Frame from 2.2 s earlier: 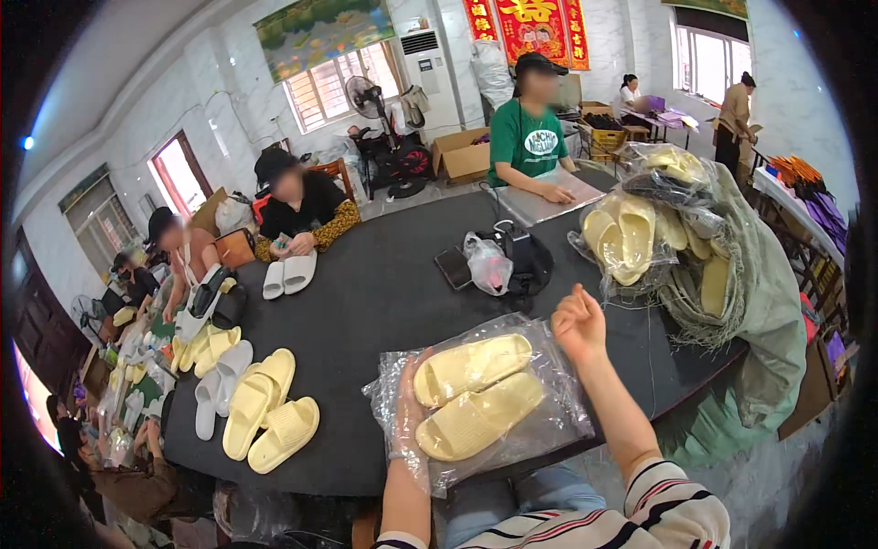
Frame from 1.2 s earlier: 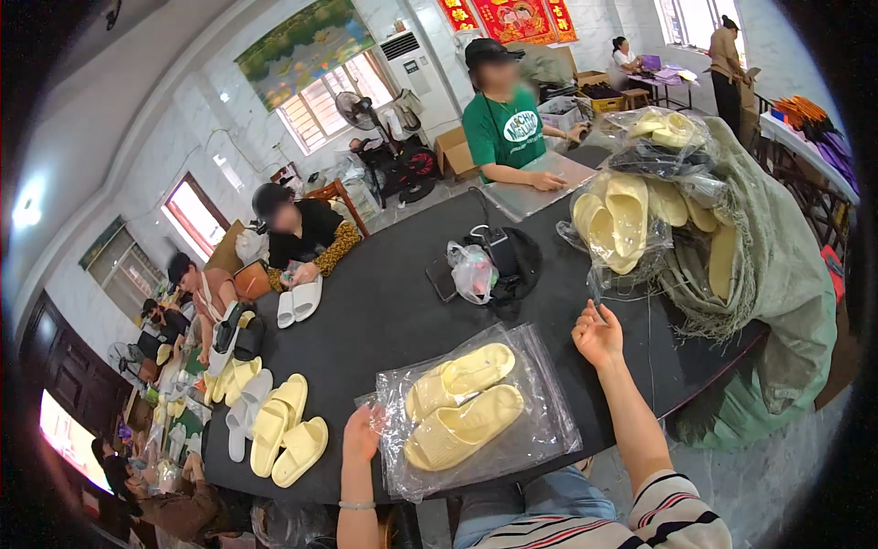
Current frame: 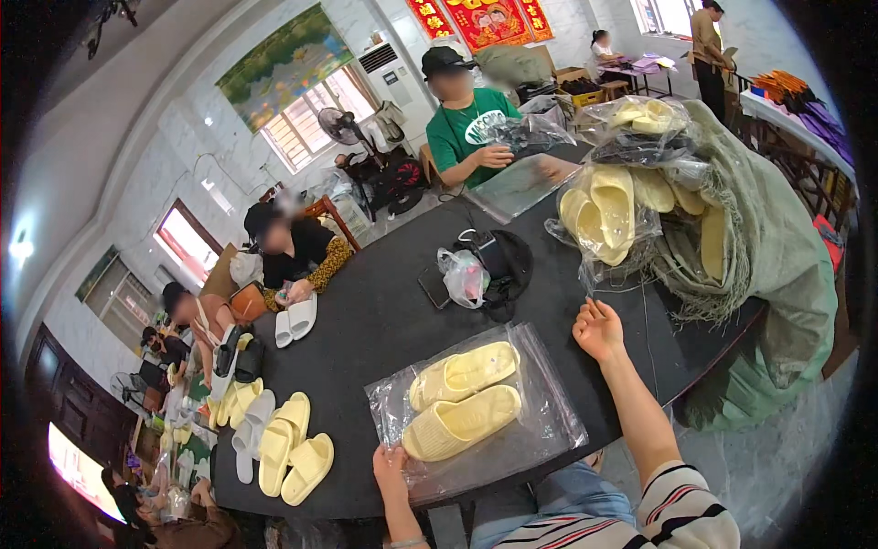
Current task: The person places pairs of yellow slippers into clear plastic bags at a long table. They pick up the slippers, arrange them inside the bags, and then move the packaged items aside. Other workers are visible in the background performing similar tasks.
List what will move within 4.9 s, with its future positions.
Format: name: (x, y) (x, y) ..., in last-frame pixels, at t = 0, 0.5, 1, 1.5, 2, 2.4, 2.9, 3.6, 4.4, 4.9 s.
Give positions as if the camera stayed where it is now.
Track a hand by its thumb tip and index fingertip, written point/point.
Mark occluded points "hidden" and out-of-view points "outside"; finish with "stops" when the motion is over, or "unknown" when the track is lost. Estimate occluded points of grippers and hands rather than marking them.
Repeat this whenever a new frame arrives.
pair of yellow slippers: (464, 399) (464, 399) (464, 399) (464, 399) (460, 401) (453, 410) (470, 418) (480, 407) (538, 385) (653, 307)
clear plastic bag: (469, 409) (477, 409) (473, 413) (473, 411) (469, 404) (453, 408) (469, 416) (465, 417) (441, 433) (439, 439)
left hand: (396, 449)/(382, 439) (398, 452)/(384, 443) (398, 452)/(383, 442) (403, 451)/(387, 439) (412, 445)/(410, 434) (405, 447)/(400, 433) (401, 447)/(392, 430) (398, 462)/(395, 446) (407, 446)/(394, 434) (443, 450)/(427, 429)
right hand: (601, 300)/(592, 296) (603, 300)/(592, 297) (627, 283)/(612, 260) (541, 370)/(537, 366) (534, 397)/(518, 397) (533, 384)/(531, 391) (548, 404)/(536, 390) (486, 404)/(484, 392) (545, 384)/(548, 373) (660, 315)/(655, 297)

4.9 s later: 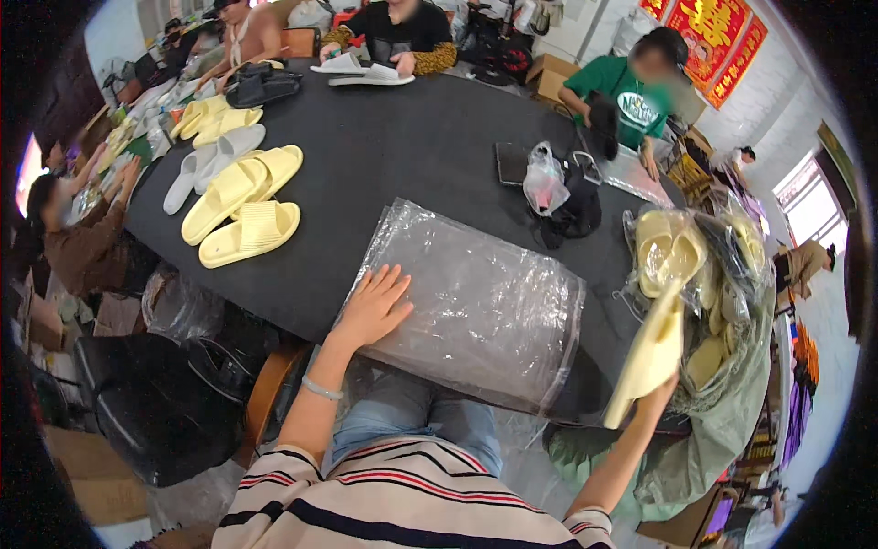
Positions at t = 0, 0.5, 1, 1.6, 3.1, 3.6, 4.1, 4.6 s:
pair of yellow slippers: (650, 350) (581, 272) (397, 270) (391, 269) (374, 275) (380, 267) (330, 262) (294, 245)
left hand: (410, 309)/(406, 276) (414, 311)/(403, 270) (354, 274)/(365, 257) (362, 277)/(364, 263) (380, 312)/(367, 279) (393, 273)/(391, 253) (324, 261)/(328, 251) (289, 241)/(292, 228)
right hand: (652, 360)/(658, 345) (583, 294)/(564, 276) (476, 317)/(465, 298) (521, 389)/(525, 378) (560, 350)/(565, 344) (497, 343)/(502, 317) (475, 338)/(474, 305) (479, 339)/(478, 305)

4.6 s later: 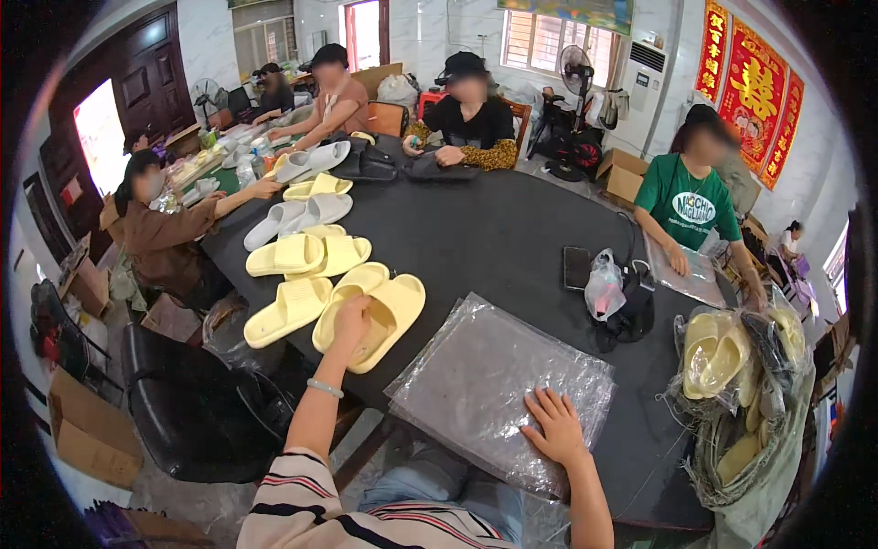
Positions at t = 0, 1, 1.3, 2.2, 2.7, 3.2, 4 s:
pair of yellow slippers: (369, 316) (378, 312) (378, 312) (371, 311) (362, 286) (335, 259) (340, 263)
single yellow slipper: (288, 312) (277, 264) (300, 212) (446, 239) stops
left hand: (365, 310)/(370, 300) (293, 267)/(287, 259) (316, 205)/(306, 207) (394, 341)/(377, 286) (373, 312)/(355, 277) (347, 282)/(332, 256) (483, 346)/(477, 318)

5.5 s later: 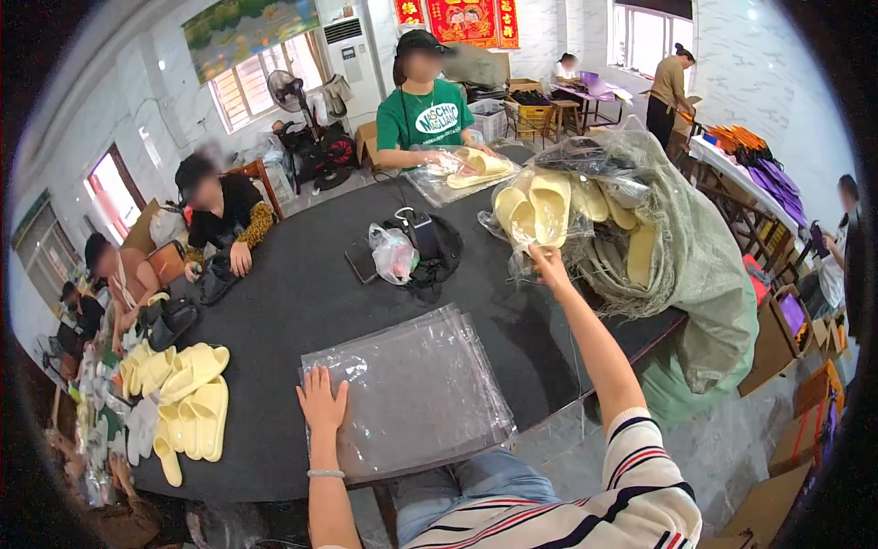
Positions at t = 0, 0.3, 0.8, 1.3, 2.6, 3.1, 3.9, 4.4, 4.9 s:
pair of yellow slippers: (534, 213) (558, 206) (535, 237) (403, 335) (382, 386) (385, 400) (502, 353) (488, 335) (377, 381)
clear plastic bag: (536, 222) (560, 214) (540, 224) (428, 312) (405, 384) (399, 400) (400, 403) (394, 401) (394, 401)
left hand: (345, 383)/(323, 366) (351, 378)/(329, 361) (351, 382)/(328, 365) (355, 379)/(332, 360) (337, 376)/(321, 345) (328, 406)/(316, 387) (353, 413)/(332, 390) (374, 418)/(343, 392) (337, 408)/(317, 393)
right hand: (530, 247)/(541, 248) (551, 221)/(548, 226) (597, 149)/(567, 146) (539, 201)/(487, 202) (404, 394)/(379, 370) (397, 393)/(381, 388) (507, 353)/(509, 347) (504, 326)/(504, 309) (394, 367)/(389, 363)

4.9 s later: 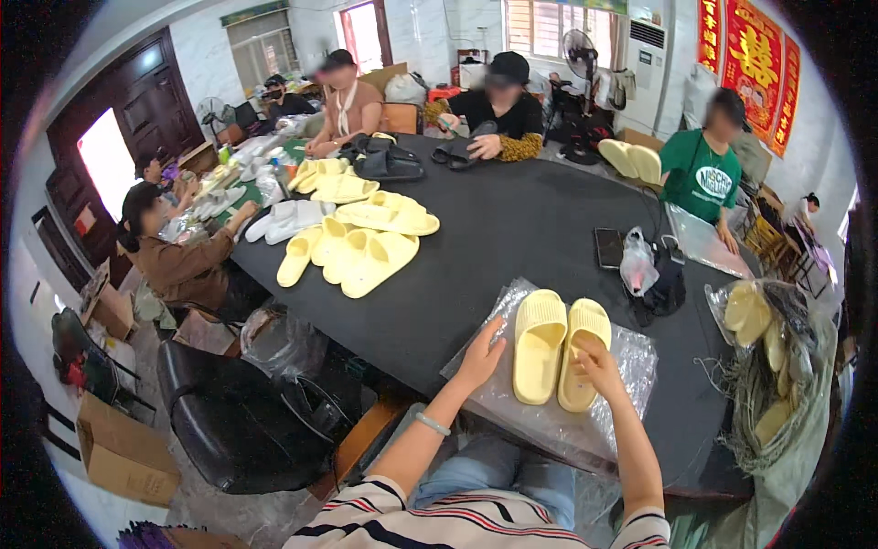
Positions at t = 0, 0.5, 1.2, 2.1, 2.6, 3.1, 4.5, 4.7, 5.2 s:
pair of yellow slippers: (562, 350) (561, 350) (480, 317) (413, 297) (408, 277) stops
left hand: (506, 344)/(500, 319) (536, 359)/(533, 334) (484, 316)/(481, 310) (423, 337)/(406, 307) (415, 314)/(399, 288) (497, 343)/(486, 313) (490, 355)/(487, 334) (498, 358)/(493, 336) (500, 359)/(495, 337)
right hand: (582, 351)/(578, 345) (606, 367)/(607, 356) (604, 368)/(602, 363) (604, 372)/(602, 367) (605, 371)/(602, 367) (589, 387)/(596, 366) (625, 414)/(626, 407) (650, 413)/(650, 405) (731, 339)/(724, 343)

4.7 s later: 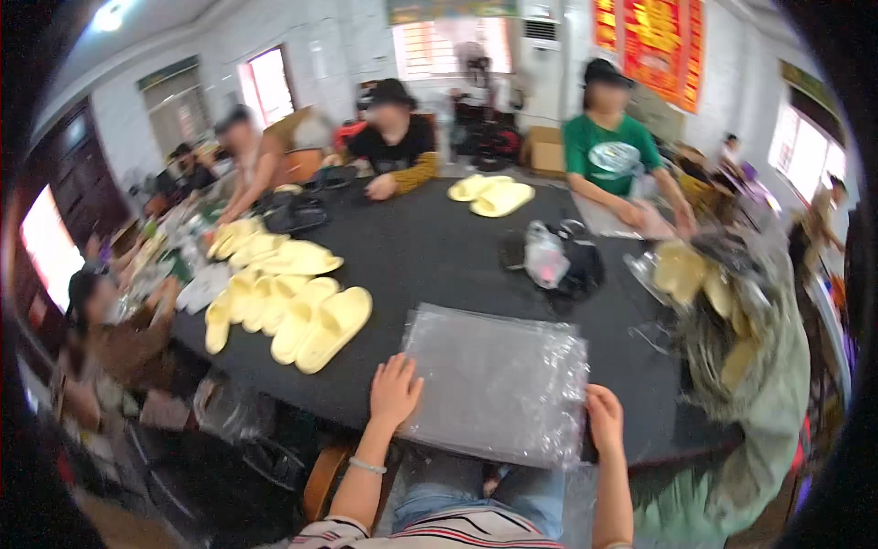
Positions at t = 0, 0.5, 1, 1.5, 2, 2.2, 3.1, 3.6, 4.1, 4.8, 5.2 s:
pair of yellow slippers: (679, 272) (679, 272) (680, 269) (647, 302) (518, 326) (448, 374) (474, 382) (482, 384) (461, 379) (455, 381) (433, 383)
clear plastic bag: (671, 274) (661, 269) (678, 275) (662, 299) (564, 319) (489, 389) (494, 383) (495, 385) (483, 383) (484, 386) (476, 387)
right hand: (590, 394)/(588, 385) (666, 295)/(660, 301) (665, 300)/(661, 296) (719, 283)/(710, 272) (707, 264)/(690, 259) (628, 308)/(589, 316) (567, 410)/(589, 382) (594, 409)/(592, 405) (579, 454)/(575, 449) (499, 410)/(488, 377) (461, 389)/(461, 374)

